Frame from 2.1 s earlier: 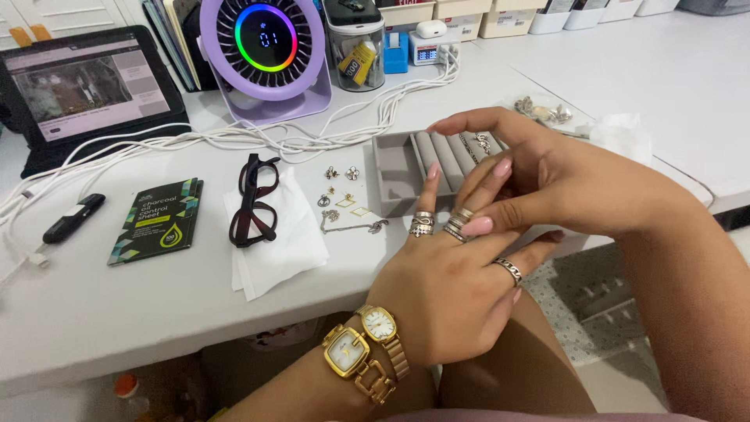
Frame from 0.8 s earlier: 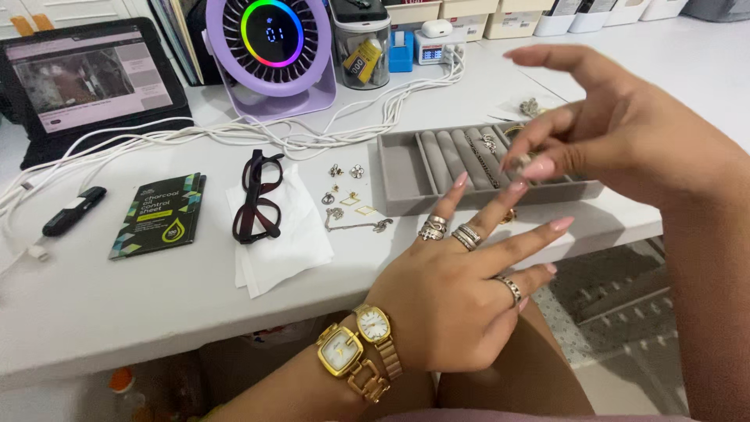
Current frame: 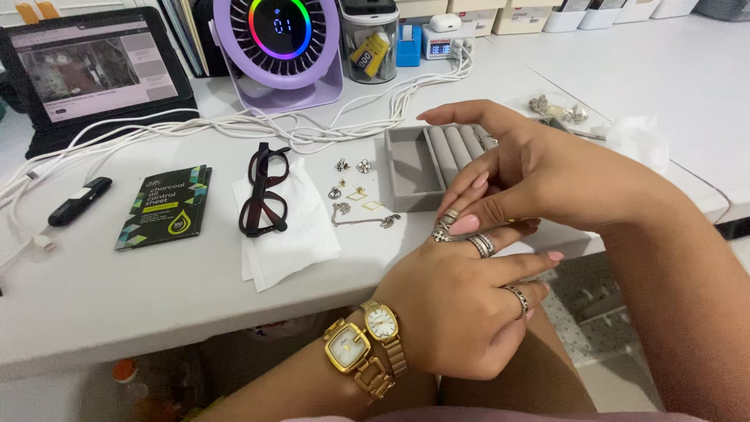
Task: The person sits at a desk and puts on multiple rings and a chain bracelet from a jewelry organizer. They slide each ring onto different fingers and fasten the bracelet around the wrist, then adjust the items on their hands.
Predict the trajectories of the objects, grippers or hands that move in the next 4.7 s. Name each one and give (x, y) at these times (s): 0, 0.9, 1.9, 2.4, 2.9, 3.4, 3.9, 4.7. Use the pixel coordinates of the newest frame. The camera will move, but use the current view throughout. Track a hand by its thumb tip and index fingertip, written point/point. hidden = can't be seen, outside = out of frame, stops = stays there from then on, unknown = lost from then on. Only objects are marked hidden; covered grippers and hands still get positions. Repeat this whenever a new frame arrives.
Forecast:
narrow silver ring: (450, 216) (452, 218) (444, 208) (438, 207) (436, 206) (435, 208) (435, 207) (429, 206)
wide silver band ring: hidden hidden hidden (538, 160) (537, 161) (500, 221) (494, 226) (490, 225)
left hand: (515, 314)/(530, 298) (516, 313)/(527, 290) (511, 280)/(583, 216) (506, 276)/(578, 205) (516, 279)/(575, 206) (513, 291)/(559, 242) (522, 287)/(563, 248) (508, 277)/(523, 256)
right hand: (465, 222)/(434, 122) (590, 135)/(581, 126) (542, 157)/(545, 157) (546, 165)/(549, 158) (566, 161)/(562, 155) (527, 230)/(503, 174) (511, 236)/(494, 150) (524, 238)/(513, 105)

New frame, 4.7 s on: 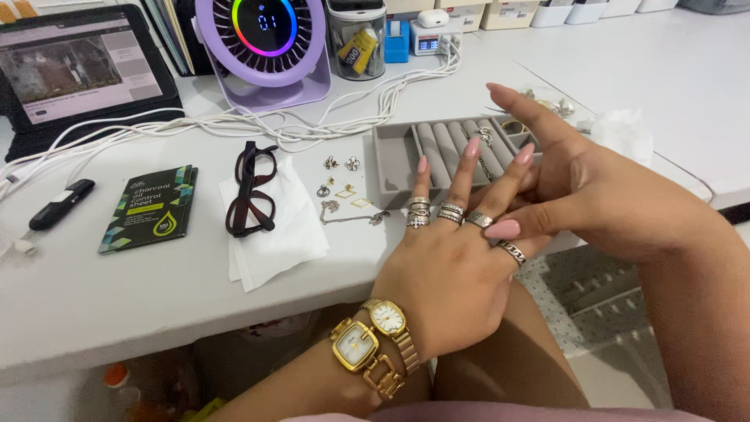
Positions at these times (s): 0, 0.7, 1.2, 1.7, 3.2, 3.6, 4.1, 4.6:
narrow silver ring: (418, 202) (417, 201) (410, 213) (398, 216) (388, 219) (409, 216) (397, 178) (388, 201)
wide silver band ring: (478, 219) (475, 220) (470, 228) (456, 227) (442, 225) (472, 241) (470, 204) (452, 213)
left hand: (497, 271)/(512, 250) (521, 276)/(532, 170) (549, 302)/(528, 183) (539, 285)/(485, 238) (506, 265)/(470, 238) (523, 301)/(530, 237) (532, 235)/(581, 143) (510, 260)/(503, 166)
right hand: (512, 231)/(499, 99) (591, 93)/(601, 63) (632, 108)/(627, 121) (621, 122)/(614, 134) (582, 121)/(586, 129) (603, 129)/(608, 137) (592, 133)/(605, 134) (534, 151)/(544, 131)

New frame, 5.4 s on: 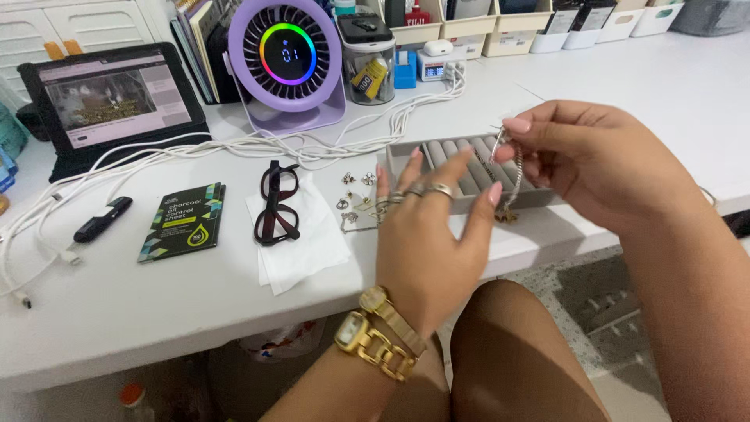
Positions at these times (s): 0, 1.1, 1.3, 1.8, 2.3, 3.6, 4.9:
silver chain bracelet with charm: (512, 158) (488, 180) (502, 180) (466, 207) (407, 247) (408, 241) (479, 237)
wide silver band ring: (416, 190) (406, 191) (398, 188) (349, 192) (305, 215) (304, 218) (401, 233)
left hand: (495, 192)/(468, 154) (480, 196)/(471, 202) (470, 192)/(463, 198) (416, 210)/(414, 208) (352, 236)/(357, 239) (359, 238)/(355, 241) (442, 276)/(525, 251)
right hand: (521, 122)/(512, 134) (509, 151)/(505, 164) (534, 154)/(525, 168) (545, 185)/(531, 194) (470, 234)/(475, 236) (470, 216)/(478, 221) (449, 164)/(446, 162)

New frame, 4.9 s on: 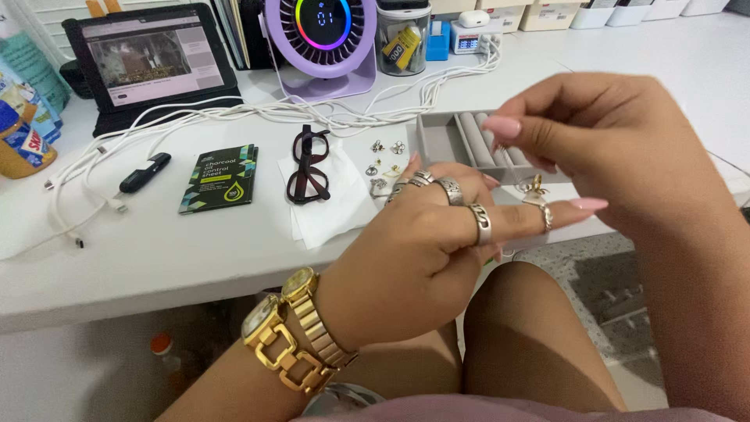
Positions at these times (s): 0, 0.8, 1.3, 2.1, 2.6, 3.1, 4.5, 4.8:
silver chain bracelet with charm: (534, 197) (536, 169) (534, 140) (499, 173) (506, 162) (483, 161) (507, 182) (497, 165)
wide silver band ring: (450, 190) (435, 196) (437, 197) (444, 205) (443, 199) (418, 172) hidden (450, 212)
left hand: (488, 238)/(590, 211) (475, 229)/(537, 200) (447, 234)/(509, 162) (507, 256)/(537, 187) (507, 255)/(508, 169) (485, 208)/(494, 126) (521, 243)/(545, 173) (519, 216)/(524, 146)
right hand: (501, 124)/(496, 124) (620, 57)/(609, 68) (609, 66)/(612, 70) (557, 66)/(554, 71) (559, 91)/(564, 98) (571, 177)/(566, 173) (527, 169)/(508, 163) (525, 190)/(502, 180)

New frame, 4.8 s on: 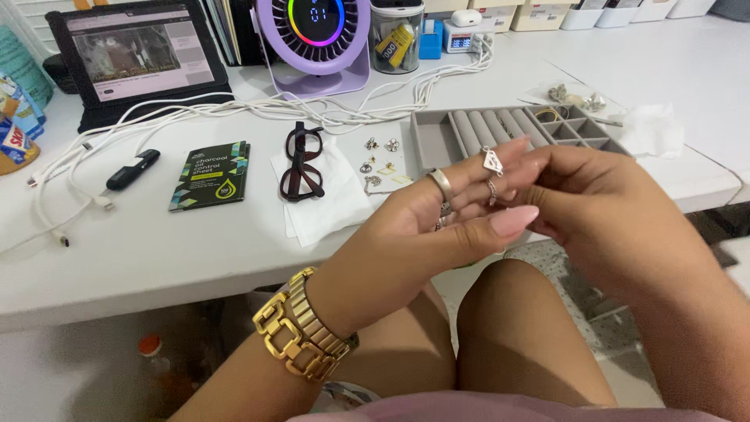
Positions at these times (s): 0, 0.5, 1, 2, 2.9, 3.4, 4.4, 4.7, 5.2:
silver chain bracelet with charm: (492, 163) (472, 150) (477, 157) (485, 150) (482, 153) (484, 162) (466, 154) (464, 151) (487, 159)
wide silver band ring: (445, 210) (445, 202) (456, 211) (469, 208) (465, 209) (467, 216) (453, 207) (453, 205) (468, 212)
left hand: (515, 214)/(519, 143) (414, 125)/(494, 141) (400, 125)/(509, 156) (410, 122)/(519, 145) (429, 133)/(516, 144) (428, 142)/(518, 158) (433, 145)/(494, 145) (429, 140)/(496, 143) (432, 135)/(517, 149)
right hand: (519, 188)/(497, 178) (509, 198)/(509, 191) (512, 198)/(509, 183) (520, 196)/(547, 176) (543, 179)/(559, 153) (530, 196)/(588, 150) (513, 210)/(511, 194) (536, 194)/(539, 185) (520, 212)/(519, 195)

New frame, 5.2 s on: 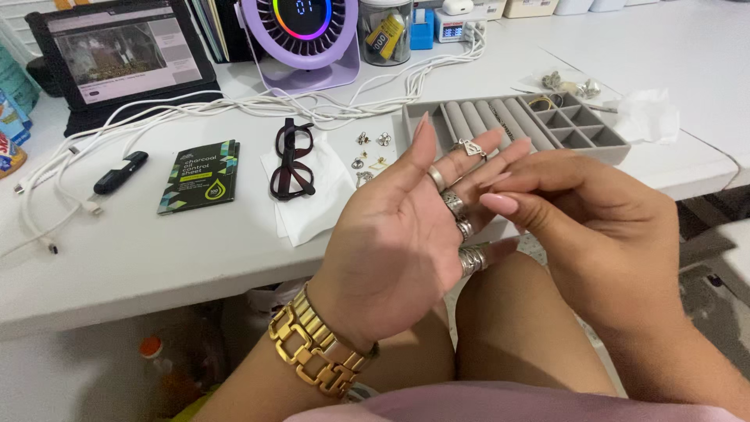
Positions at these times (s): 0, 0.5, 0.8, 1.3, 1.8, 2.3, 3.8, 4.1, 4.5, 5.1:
silver chain bracelet with charm: (472, 149) (462, 185) (455, 180) (468, 200) (464, 190) (438, 163) (527, 101) (508, 122) (503, 160) (472, 175)
left hand: (412, 126)/(503, 137) (423, 161)/(462, 166) (420, 155)/(452, 162) (428, 174)/(455, 182) (427, 172)/(448, 179) (372, 159)/(395, 166) (463, 182)/(454, 153) (494, 171)/(500, 141) (482, 173)/(475, 175) (452, 160)/(475, 158)
right hand: (507, 202)/(506, 185) (534, 205)/(541, 184) (544, 212)/(547, 190) (532, 202)/(517, 196) (481, 217)/(480, 208) (465, 173)/(472, 169) (556, 77)/(532, 91) (546, 96)/(524, 109) (556, 113)/(540, 130) (510, 173)/(503, 185)

